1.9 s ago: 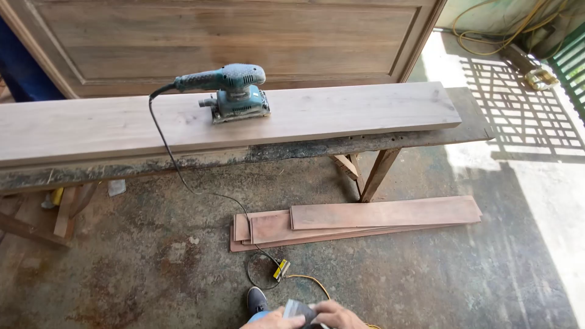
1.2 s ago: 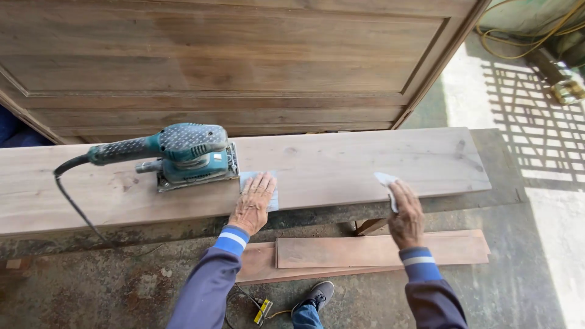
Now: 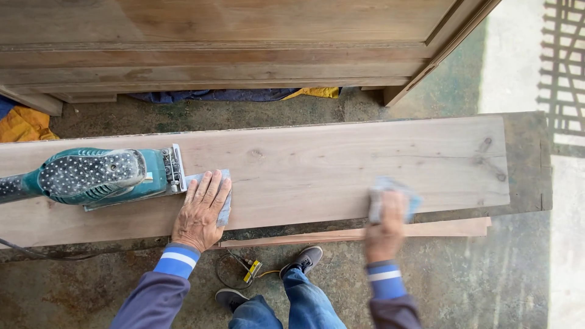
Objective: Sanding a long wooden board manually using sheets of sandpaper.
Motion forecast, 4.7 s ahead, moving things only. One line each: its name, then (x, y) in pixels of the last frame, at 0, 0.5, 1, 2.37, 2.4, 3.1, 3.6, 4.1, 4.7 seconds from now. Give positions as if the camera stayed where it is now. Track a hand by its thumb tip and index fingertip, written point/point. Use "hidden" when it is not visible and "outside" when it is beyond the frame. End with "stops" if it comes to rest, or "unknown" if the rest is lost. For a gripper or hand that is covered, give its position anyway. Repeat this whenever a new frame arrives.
grey and blue sandpaper: (393, 201) (408, 205) (456, 184) (265, 189) (265, 187) (321, 174) (273, 206) (276, 209) (279, 219)
right hand: (380, 206)/(383, 192) (401, 213)/(404, 195) (440, 183)/(436, 173) (283, 195)/(270, 171) (277, 200)/(264, 177) (306, 187)/(307, 167) (272, 225)/(260, 201) (278, 224)/(269, 195) (283, 233)/(278, 206)

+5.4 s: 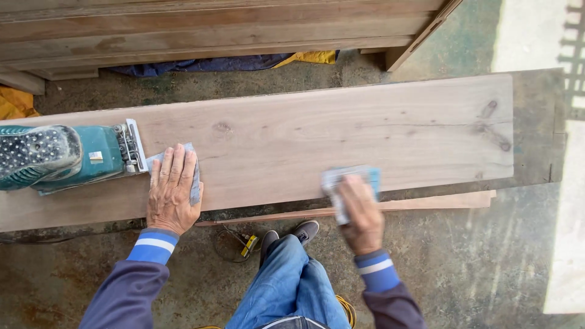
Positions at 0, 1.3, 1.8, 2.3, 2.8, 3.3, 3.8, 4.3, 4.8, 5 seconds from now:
folded grey sandpaper sheet: (175, 171) (178, 176) (180, 177) (178, 175) (179, 179) (178, 178) (160, 189) (144, 194) (237, 146) (246, 137)
grey and blue sandpaper: (350, 191) (441, 150) (318, 145) (224, 127) (179, 119) (173, 113) (180, 140) (212, 164) (481, 128) (336, 140)
left hand: (200, 184)/(192, 152) (202, 186)/(192, 154) (201, 193)/(190, 155) (197, 192)/(185, 153) (206, 195)/(183, 155) (203, 192)/(181, 155) (192, 198)/(163, 166) (183, 200)/(154, 171) (266, 165)/(255, 129) (274, 160)/(265, 122)
right hand: (343, 199)/(340, 182) (426, 169)/(431, 144) (313, 161)/(303, 141) (238, 150)/(209, 127) (193, 134)/(169, 120) (191, 132)/(161, 113) (193, 159)/(163, 139) (221, 183)/(196, 158) (464, 134)/(469, 121) (330, 158)/(326, 128)

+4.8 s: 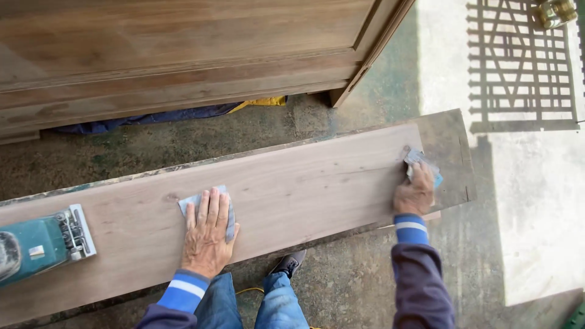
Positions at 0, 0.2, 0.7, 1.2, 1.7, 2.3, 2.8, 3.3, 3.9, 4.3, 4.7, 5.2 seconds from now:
folded grey sandpaper sheet: (207, 213) (216, 205) (217, 204) (215, 203) (242, 196) (331, 185) (336, 186) (364, 173) (335, 183) (404, 163) (217, 213) (214, 212)
grey and blue sandpaper: (422, 169) (301, 192) (319, 189) (331, 181) (361, 185) (446, 182) (446, 183) (447, 180) (447, 183) (446, 181) (290, 202) (312, 186)
left hand: (237, 226)/(224, 195) (245, 220)/(232, 188) (243, 220)/(232, 187) (243, 218)/(231, 187) (263, 211)/(258, 180) (329, 205)/(352, 176) (335, 206)/(361, 179) (356, 194)/(384, 166) (337, 200)/(360, 174) (402, 184)/(427, 154) (234, 230)/(233, 198) (233, 231)/(232, 199)
right hand: (410, 174)/(411, 163) (298, 209)/(290, 184) (320, 198)/(315, 178) (336, 193)/(332, 175) (359, 198)/(355, 178) (430, 195)/(439, 175) (430, 196)/(442, 174) (432, 194)/(446, 170) (432, 195)/(447, 171) (431, 193)/(444, 172) (288, 222)/(283, 195) (308, 202)/(302, 179)

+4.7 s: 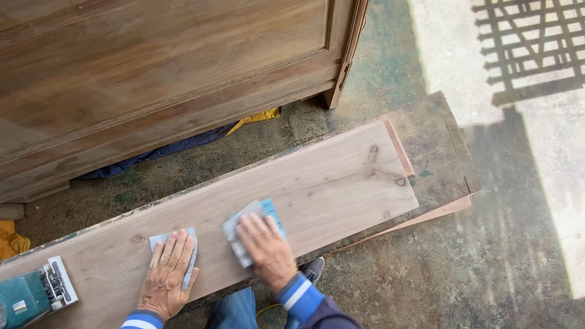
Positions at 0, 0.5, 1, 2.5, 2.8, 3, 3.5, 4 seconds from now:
folded grey sandpaper sheet: (175, 254) (172, 252) (172, 256) (176, 257) (177, 254) (175, 256) (179, 260) (340, 220)
grey and blue sandpaper: (252, 230) (274, 210) (234, 269) (267, 270) (366, 223) (255, 268) (242, 270) (395, 183)
left hand: (196, 267)/(190, 236) (195, 267)/(190, 237) (195, 269)/(190, 238) (200, 269)/(192, 239) (203, 267)/(195, 237) (200, 268)/(193, 237) (201, 269)/(192, 241) (349, 233)/(345, 202)
right hand: (254, 250)/(240, 225) (274, 226)/(260, 206) (240, 278)/(225, 261) (269, 286)/(254, 268) (353, 226)/(355, 211) (259, 284)/(239, 268) (253, 285)/(233, 262) (389, 201)/(381, 180)

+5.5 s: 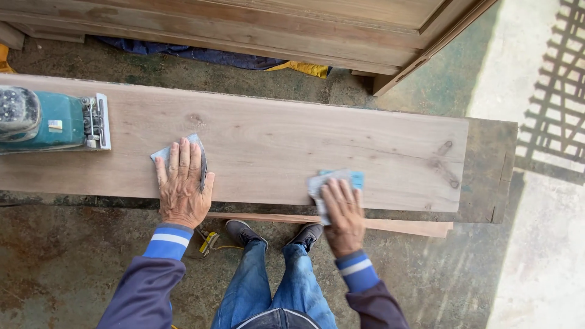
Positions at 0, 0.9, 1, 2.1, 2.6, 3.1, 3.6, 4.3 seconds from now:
folded grey sandpaper sheet: (180, 162) (177, 158) (178, 159) (105, 181) (62, 175) (29, 174) (25, 173) (19, 171)
grey and blue sandpaper: (335, 193) (302, 200) (295, 202) (180, 187) (210, 183) (189, 181) (217, 177) (238, 161)
left hand: (213, 175)/(195, 144) (209, 174)/(192, 143) (209, 174)/(192, 143) (128, 188)/(115, 162) (82, 177)/(73, 154) (49, 176)/(39, 155) (49, 176)/(38, 155) (48, 175)/(34, 154)
right hand: (330, 205)/(325, 186) (302, 215)/(302, 190) (291, 220)/(283, 194) (177, 205)/(158, 184) (214, 201)/(188, 183) (191, 198)/(167, 182) (221, 192)/(198, 174) (245, 182)/(218, 158)

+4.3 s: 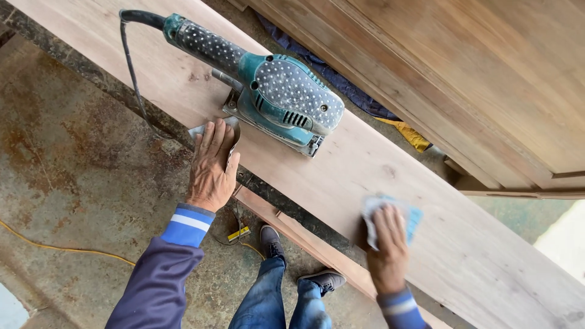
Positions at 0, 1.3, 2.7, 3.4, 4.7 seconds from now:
folded grey sandpaper sheet: (216, 138) (299, 196) (342, 203) (342, 206) (306, 193)
grey and blue sandpaper: (391, 220) (356, 153) (444, 199) (398, 175) (345, 157)
left hand: (236, 153)/(230, 128) (321, 217)/(314, 180) (342, 223)/(359, 194) (345, 228)/(359, 200) (309, 211)/(323, 184)
right hand: (382, 239)/(376, 209) (347, 171)/(342, 146) (435, 218)/(431, 195) (394, 195)/(383, 173) (332, 172)/(336, 143)

